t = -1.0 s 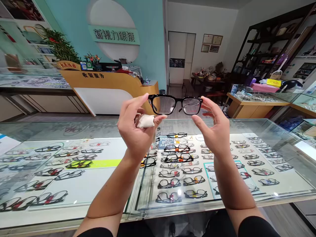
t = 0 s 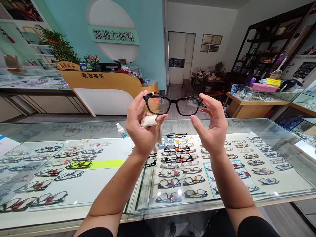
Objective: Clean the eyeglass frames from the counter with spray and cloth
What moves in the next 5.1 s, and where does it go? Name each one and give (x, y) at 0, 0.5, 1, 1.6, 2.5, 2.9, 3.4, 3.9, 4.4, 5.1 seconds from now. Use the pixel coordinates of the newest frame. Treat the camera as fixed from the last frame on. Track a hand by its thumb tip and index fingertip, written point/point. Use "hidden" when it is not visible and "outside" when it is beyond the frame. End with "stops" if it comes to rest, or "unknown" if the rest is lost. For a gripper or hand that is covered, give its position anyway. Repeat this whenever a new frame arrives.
black thick-rimmed eyeglasses: (174, 105) (179, 109) (180, 109) (180, 111) (181, 111) (182, 111) (182, 111) (186, 116) (186, 117) (184, 119)
cream cleaning cloth: (151, 124) (156, 127) (157, 127) (157, 128) (158, 127) (159, 127) (159, 127) (163, 128) stops
left hand: (172, 121)/(146, 94) (177, 124)/(154, 98) (177, 122)/(157, 97) (177, 128)/(154, 98) (178, 128)/(157, 97) (178, 128)/(157, 98) (178, 126)/(157, 96) (183, 131)/(169, 100) (184, 132)/(167, 98) (182, 130)/(172, 105)
right hand: (193, 116)/(199, 98) (207, 107)/(206, 103) (207, 106)/(204, 105) (209, 109)/(208, 108) (210, 109)/(209, 108) (210, 109)/(209, 106) (209, 110)/(207, 107) (190, 118)/(188, 118) (189, 120)/(186, 121) (188, 121)/(185, 123)

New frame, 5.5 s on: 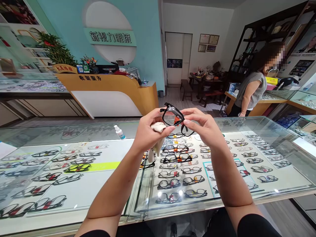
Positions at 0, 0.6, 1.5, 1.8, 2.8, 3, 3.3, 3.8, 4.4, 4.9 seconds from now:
black thick-rimmed eyeglasses: (179, 120) (177, 119) (170, 113) (179, 120) (176, 132) stops
cream cleaning cloth: (158, 134) (158, 135) (159, 143) (160, 146) (170, 131) (171, 131) (169, 131) (108, 171) (92, 189) (101, 181)
left hand: (179, 129)/(174, 115) (176, 125)/(174, 116) (172, 116)/(169, 116) (176, 122)/(174, 123) (176, 131)/(174, 129) (176, 131)/(175, 129) (175, 125)/(174, 123) (132, 145)/(128, 144) (117, 157)/(106, 160) (143, 165)/(142, 162)
right hand: (182, 122)/(180, 125) (181, 121)/(178, 124) (179, 121)/(179, 126) (194, 116)/(205, 127) unknown

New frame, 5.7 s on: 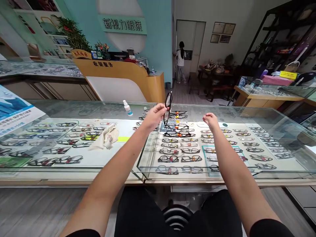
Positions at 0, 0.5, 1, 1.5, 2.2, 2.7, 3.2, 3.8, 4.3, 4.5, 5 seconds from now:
black thin-rimmed eyeglasses: (168, 109) (172, 118) (174, 120) (175, 120) (175, 121) (174, 127) (173, 131) (172, 128) stops
left hand: (167, 110)/(164, 111) (172, 117)/(168, 120) (174, 119)/(171, 121) (175, 120)/(171, 123) (175, 120)/(172, 122) (169, 125)/(170, 126) (172, 131)/(170, 130) (176, 127)/(169, 126) (174, 130)/(169, 128) (176, 127)/(170, 127) (176, 128)/(171, 127)
right hand: (204, 112)/(204, 111) (179, 119)/(184, 119) (177, 121)/(183, 121) (177, 122)/(181, 121) (175, 122)/(178, 127) (173, 128)/(178, 132) (173, 132)/(178, 136) (173, 130)/(176, 133) (174, 130)/(177, 133) (173, 129)/(177, 132) (174, 128)/(177, 131)

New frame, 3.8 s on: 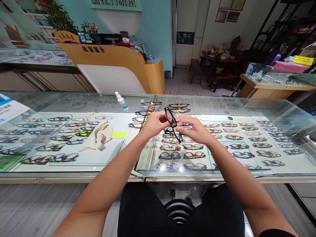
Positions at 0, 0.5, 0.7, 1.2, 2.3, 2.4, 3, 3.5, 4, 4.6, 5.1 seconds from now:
black thin-rimmed eyeglasses: (173, 124) (175, 125) (174, 124) (175, 123) (178, 115) (177, 115) (174, 115) (171, 115) (175, 115) (177, 116) (179, 118)
left hand: (178, 124)/(170, 122) (176, 128)/(171, 125) (178, 125)/(171, 123) (179, 126)/(173, 124) (179, 118)/(175, 118) (179, 117)/(175, 119) (174, 113)/(170, 117) (171, 112)/(169, 116) (175, 114)/(173, 117) (178, 117)/(175, 120) (180, 119)/(176, 121)
right hand: (175, 129)/(179, 131) (176, 129)/(180, 132) (175, 128)/(179, 131) (177, 126)/(180, 129) (178, 120)/(180, 124) (178, 121)/(180, 125) (195, 107)/(195, 111) (200, 110)/(203, 105) (185, 119)/(191, 116) (184, 120)/(191, 116) (189, 124)/(189, 117)

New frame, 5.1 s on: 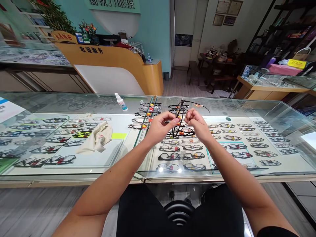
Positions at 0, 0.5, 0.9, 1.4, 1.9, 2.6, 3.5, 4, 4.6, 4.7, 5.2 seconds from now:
black thin-rimmed eyeglasses: (180, 118) (181, 120) (181, 121) (181, 121) (165, 108) (179, 116) (182, 118) (179, 121) (183, 119) stops
left hand: (181, 119)/(176, 121) (182, 121)/(178, 123) (183, 123)/(179, 125) (182, 121)/(178, 123) (167, 108)/(164, 111) (180, 120)/(177, 122) (173, 122)/(174, 124) (175, 125)/(172, 128) (171, 123)/(172, 126) (171, 123)/(172, 124) (150, 103)/(150, 111)
right hand: (189, 124)/(189, 118) (190, 124)/(190, 118) (184, 117)/(185, 116) (187, 117)/(188, 105) (190, 119)/(190, 109) (171, 128)/(173, 125) (179, 125)/(175, 126) (176, 129)/(174, 130) (178, 123)/(173, 125) (178, 123)/(172, 125) (180, 121)/(173, 121)

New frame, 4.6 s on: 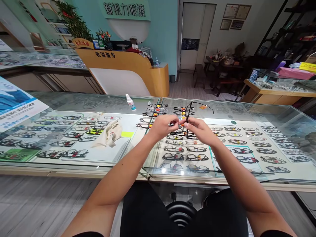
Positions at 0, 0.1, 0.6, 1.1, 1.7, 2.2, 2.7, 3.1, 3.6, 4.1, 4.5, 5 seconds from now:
black thin-rimmed eyeglasses: (188, 120) (188, 120) (189, 118) (191, 117) (190, 116) (192, 116) (190, 117) (185, 118) (188, 116) (193, 113) stops
small white spray bottle: (131, 103) (131, 103) (131, 103) (131, 103) (132, 101) (150, 99) (168, 109) (175, 115) (175, 115) (172, 112) (132, 101) (128, 105)
left hand: (177, 123)/(177, 126) (176, 123)/(177, 124) (158, 104)/(157, 111) (126, 98)/(123, 99) (138, 104)/(131, 99) (150, 93)/(153, 97) (161, 95)/(171, 109) (177, 109)/(177, 117) (178, 111)/(177, 118) (175, 109)/(172, 114) (137, 104)/(134, 101) (135, 108)/(130, 105)
right hand: (183, 123)/(178, 125) (183, 123)/(178, 124) (185, 121)/(179, 121) (190, 118)/(180, 121) (190, 117)/(180, 121) (191, 116)/(184, 120) (188, 116)/(183, 121) (184, 119)/(179, 125) (188, 116)/(181, 122) (192, 112)/(185, 116) stops

